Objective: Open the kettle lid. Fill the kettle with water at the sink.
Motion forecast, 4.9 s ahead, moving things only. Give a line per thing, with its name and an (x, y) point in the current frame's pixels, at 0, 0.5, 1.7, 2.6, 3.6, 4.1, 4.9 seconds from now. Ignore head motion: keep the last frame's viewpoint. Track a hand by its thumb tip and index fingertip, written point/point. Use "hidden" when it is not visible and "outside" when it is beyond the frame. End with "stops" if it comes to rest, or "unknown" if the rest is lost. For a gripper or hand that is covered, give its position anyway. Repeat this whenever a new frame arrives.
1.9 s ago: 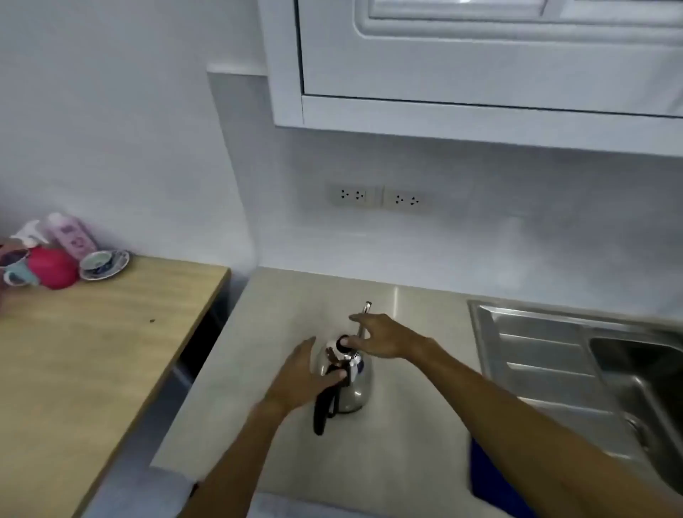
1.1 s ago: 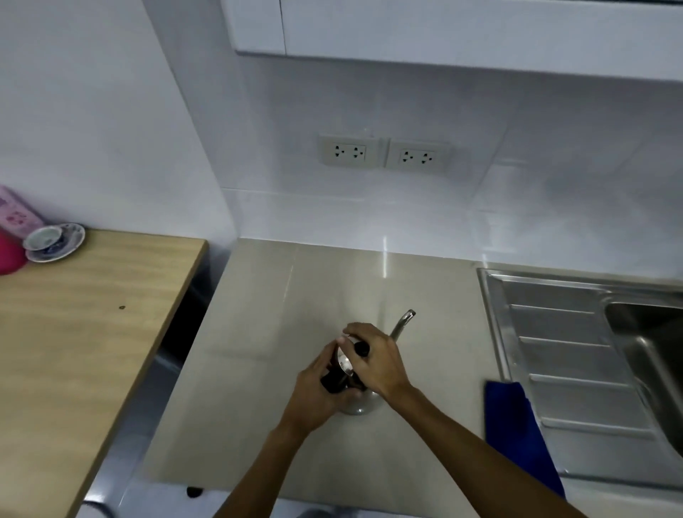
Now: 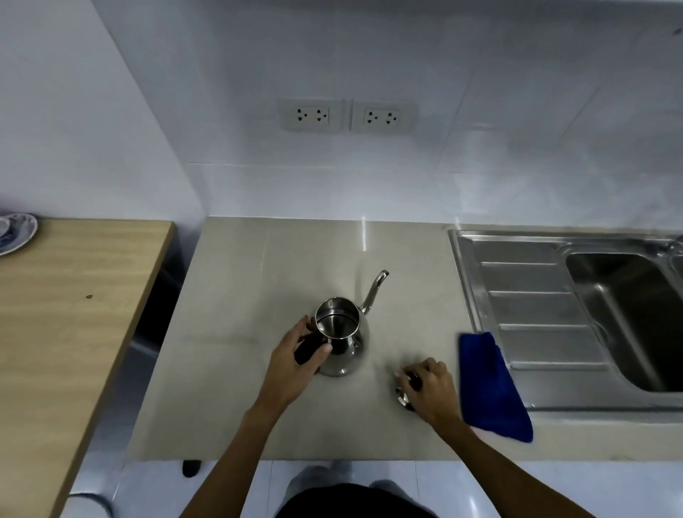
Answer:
steel gooseneck kettle with black handle: (339, 341) (341, 346) (562, 349) outside outside outside outside
chrome faucet lever: hidden hidden outside outside outside (682, 245) outside
left hand: (329, 350)/(311, 318) (318, 359)/(310, 361) (554, 351)/(539, 369) outside outside outside outside
right hand: (399, 375)/(406, 375) (399, 388)/(409, 384) (579, 319)/(566, 310) outside outside outside/(681, 225) outside/(679, 244)

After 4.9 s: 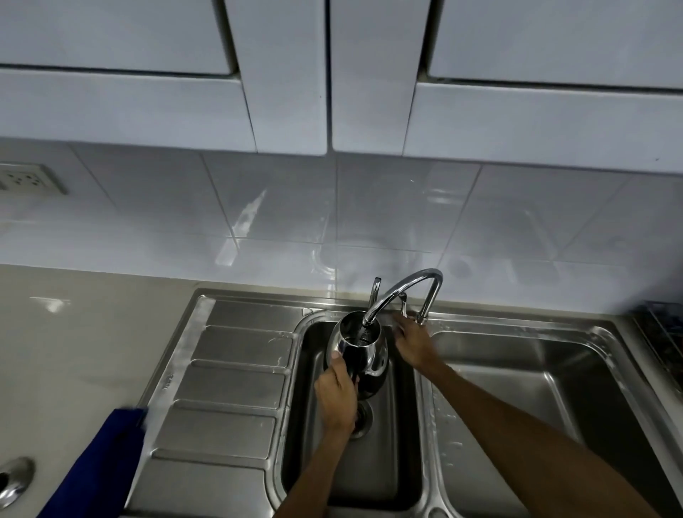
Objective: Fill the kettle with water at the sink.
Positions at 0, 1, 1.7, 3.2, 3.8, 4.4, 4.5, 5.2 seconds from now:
right hand: (395, 329)/(390, 317) (382, 352)/(365, 365) (383, 350)/(365, 360) (379, 336)/(357, 350) stops

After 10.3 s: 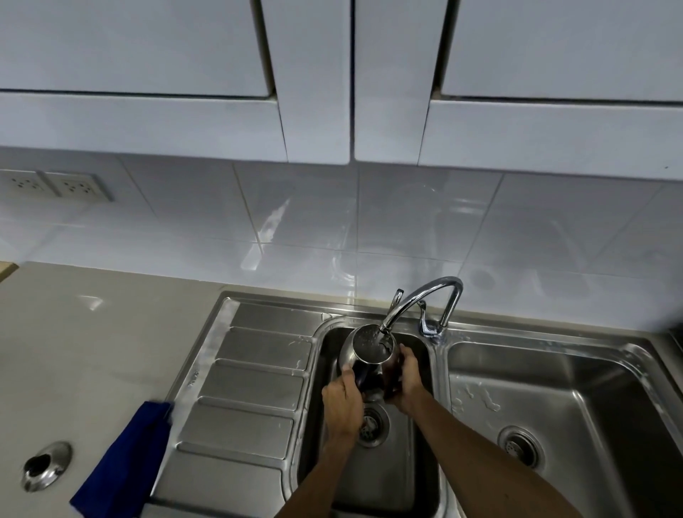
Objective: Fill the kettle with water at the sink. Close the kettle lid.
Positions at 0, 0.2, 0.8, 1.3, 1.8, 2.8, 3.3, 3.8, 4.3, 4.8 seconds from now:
steel gooseneck kettle with black handle: (370, 361) (369, 359) (369, 357) (370, 354) (377, 356) (382, 360) (374, 369) (295, 403) (64, 455) outside
left hand: (345, 366)/(360, 394) (345, 366)/(363, 396) (346, 361)/(361, 392) (346, 361)/(361, 390) (350, 359)/(367, 391) (354, 361)/(368, 393) (347, 372)/(366, 404) (261, 406)/(280, 441) outside outside
right hand: (397, 345)/(376, 358) (397, 345)/(380, 361) (410, 332)/(414, 297) (417, 333)/(414, 299) (419, 336)/(417, 297) (422, 345)/(423, 305) (416, 353)/(423, 311) (350, 377)/(351, 371) (133, 389)/(131, 380) (0, 387)/(8, 378)

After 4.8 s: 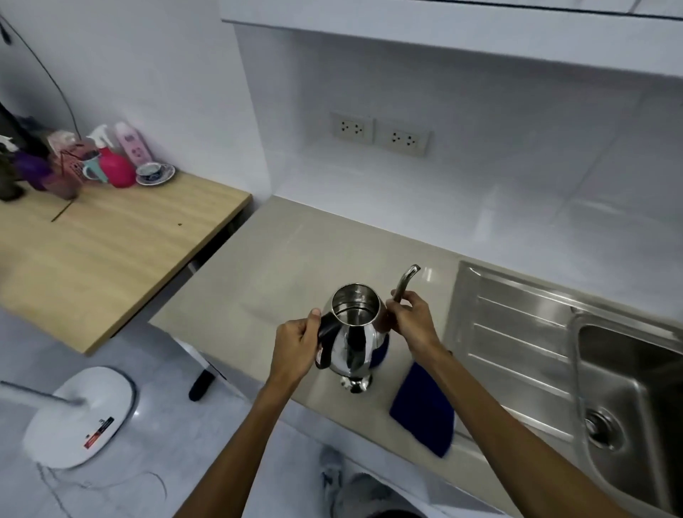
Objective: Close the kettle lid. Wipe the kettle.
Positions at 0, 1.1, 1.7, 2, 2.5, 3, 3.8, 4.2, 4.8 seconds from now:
steel gooseneck kettle with black handle: (354, 331) (305, 295) (300, 290) (299, 289) (294, 289) (293, 288) (299, 281) (307, 285) (307, 285)
round steel kettle lid with black knob: (356, 381) (356, 381) (354, 371) (329, 314) (311, 273) (311, 280) (317, 279) stops
blue cloth: (426, 409) (426, 409) (426, 409) (426, 409) (426, 409) (426, 409) (426, 409) (432, 388) (330, 315)
left hand: (316, 307)/(311, 348) (285, 264)/(271, 287) (285, 269)/(270, 291) (287, 268)/(267, 291) (285, 266)/(266, 287) (282, 265)/(266, 288) (287, 257)/(280, 268) (311, 259)/(328, 254) (313, 261)/(328, 259)
right hand: (388, 301)/(388, 295) (336, 296)/(348, 293) (343, 376)/(349, 360) (319, 305)/(327, 293) (303, 265)/(305, 257) (306, 269)/(307, 260) (373, 314)/(385, 311) (400, 369)/(426, 364) (347, 299)/(343, 299)

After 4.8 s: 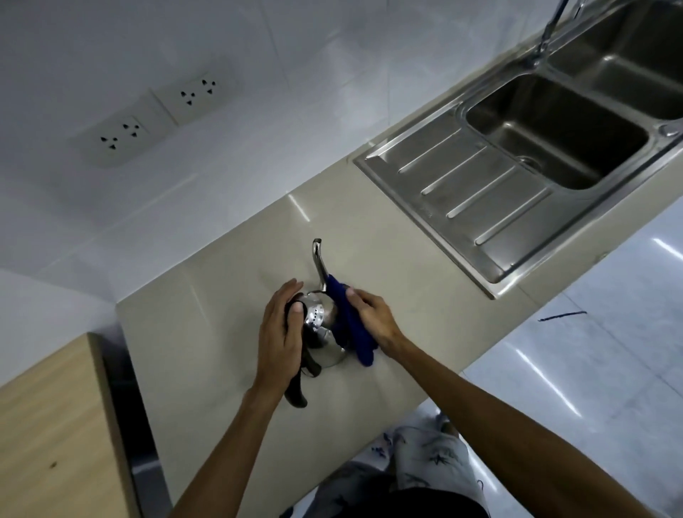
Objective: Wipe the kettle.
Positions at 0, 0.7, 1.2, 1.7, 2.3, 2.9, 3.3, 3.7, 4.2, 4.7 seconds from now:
steel gooseneck kettle with black handle: (319, 329) (313, 327) (318, 322) (310, 319) (312, 321) (312, 322) (317, 317) (300, 314) (287, 317) (273, 321)
round steel kettle lid with black knob: (307, 311) (307, 311) (307, 311) (307, 311) (307, 311) (307, 311) (304, 299) (287, 298) (277, 301) (278, 301)
blue cloth: (351, 320) (330, 310) (340, 320) (327, 312) (339, 313) (336, 294) (367, 289) (368, 359) (335, 307) (269, 306)
left hand: (295, 302)/(300, 283) (293, 301)/(285, 276) (291, 298)/(293, 277) (290, 296)/(286, 274) (289, 294)/(289, 277) (289, 296)/(280, 275) (296, 288)/(282, 261) (268, 282)/(259, 257) (256, 285)/(248, 264) (253, 282)/(252, 262)
right hand: (349, 291)/(341, 296) (317, 278)/(304, 278) (356, 301)/(349, 291) (331, 302)/(328, 287) (336, 286)/(330, 287) (331, 274)/(307, 252) (367, 270)/(342, 257) (373, 344)/(339, 321) (350, 291)/(350, 272) (277, 298)/(270, 278)

